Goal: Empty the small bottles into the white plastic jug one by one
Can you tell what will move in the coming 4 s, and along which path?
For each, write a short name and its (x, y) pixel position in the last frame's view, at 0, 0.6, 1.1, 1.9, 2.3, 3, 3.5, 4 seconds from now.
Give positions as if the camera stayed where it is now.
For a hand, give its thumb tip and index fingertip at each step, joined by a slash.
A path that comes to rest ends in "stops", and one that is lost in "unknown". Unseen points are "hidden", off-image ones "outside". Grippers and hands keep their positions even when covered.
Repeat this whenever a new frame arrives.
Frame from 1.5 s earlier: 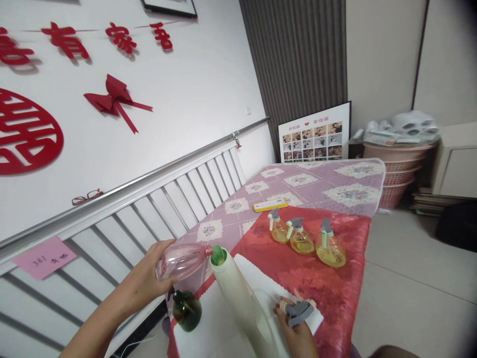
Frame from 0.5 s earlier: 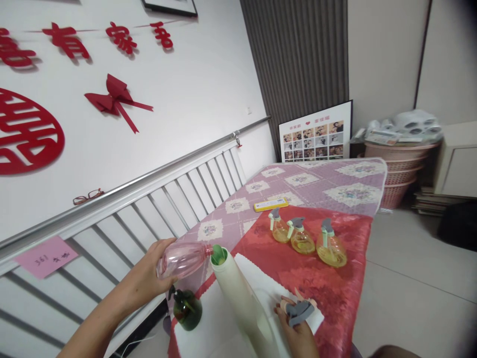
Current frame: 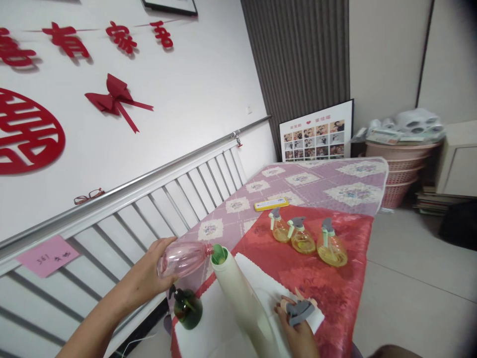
pink translucent bottle: (183, 259) (183, 258) (184, 257) (186, 256) (186, 254) (186, 253) stops
left hand: (174, 271)/(176, 237) (174, 270)/(177, 237) (175, 269)/(177, 236) (175, 270)/(179, 234) (175, 270)/(181, 233) (174, 269)/(181, 232) (173, 267)/(184, 231) (174, 264)/(190, 228)

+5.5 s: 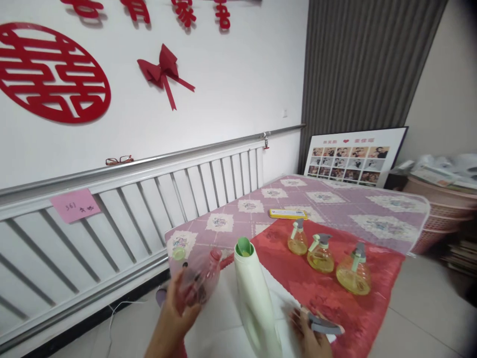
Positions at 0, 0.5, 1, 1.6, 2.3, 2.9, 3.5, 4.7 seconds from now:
pink translucent bottle: (200, 278) (213, 330) (209, 344) (203, 346) (200, 346) (200, 352) (200, 346) hidden
grey and pink spray head: hidden (391, 306) (280, 265) (258, 258) (212, 289) (211, 293) (210, 294) (203, 302)
left hand: (198, 295)/(182, 265) (199, 356)/(194, 312) outside/(195, 323) outside/(189, 326) outside/(186, 325) outside/(190, 330) outside/(182, 332) unknown

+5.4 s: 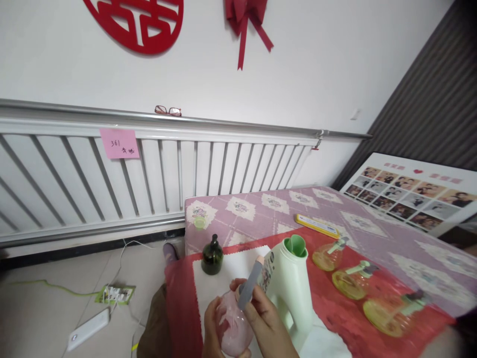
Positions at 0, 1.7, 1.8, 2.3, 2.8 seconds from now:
pink translucent bottle: (233, 324) (229, 324) (227, 319) (229, 323) (241, 263)
grey and pink spray head: (250, 282) (244, 284) (234, 275) (248, 282) (253, 245)
left hand: (236, 353)/(217, 300) (234, 339)/(209, 302) (232, 335)/(206, 299) outside/(227, 296) (223, 316)/(229, 303)
right hand: (242, 296)/(234, 282) (229, 308)/(232, 285) (227, 320)/(234, 282) (229, 347)/(234, 292) (235, 267)/(250, 249)

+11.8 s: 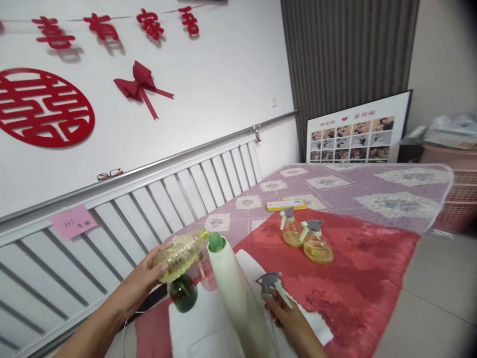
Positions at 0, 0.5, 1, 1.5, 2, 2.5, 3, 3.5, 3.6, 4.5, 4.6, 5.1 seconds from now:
yellow translucent bottle: (180, 256) (179, 253) (179, 252) (179, 248) stops
left hand: (169, 258)/(174, 244) (171, 253)/(174, 242) (173, 249)/(173, 239) (172, 246)/(171, 235) (173, 241)/(170, 231) (173, 242)/(170, 231) (173, 241)/(171, 231) (170, 241)/(169, 231) stops

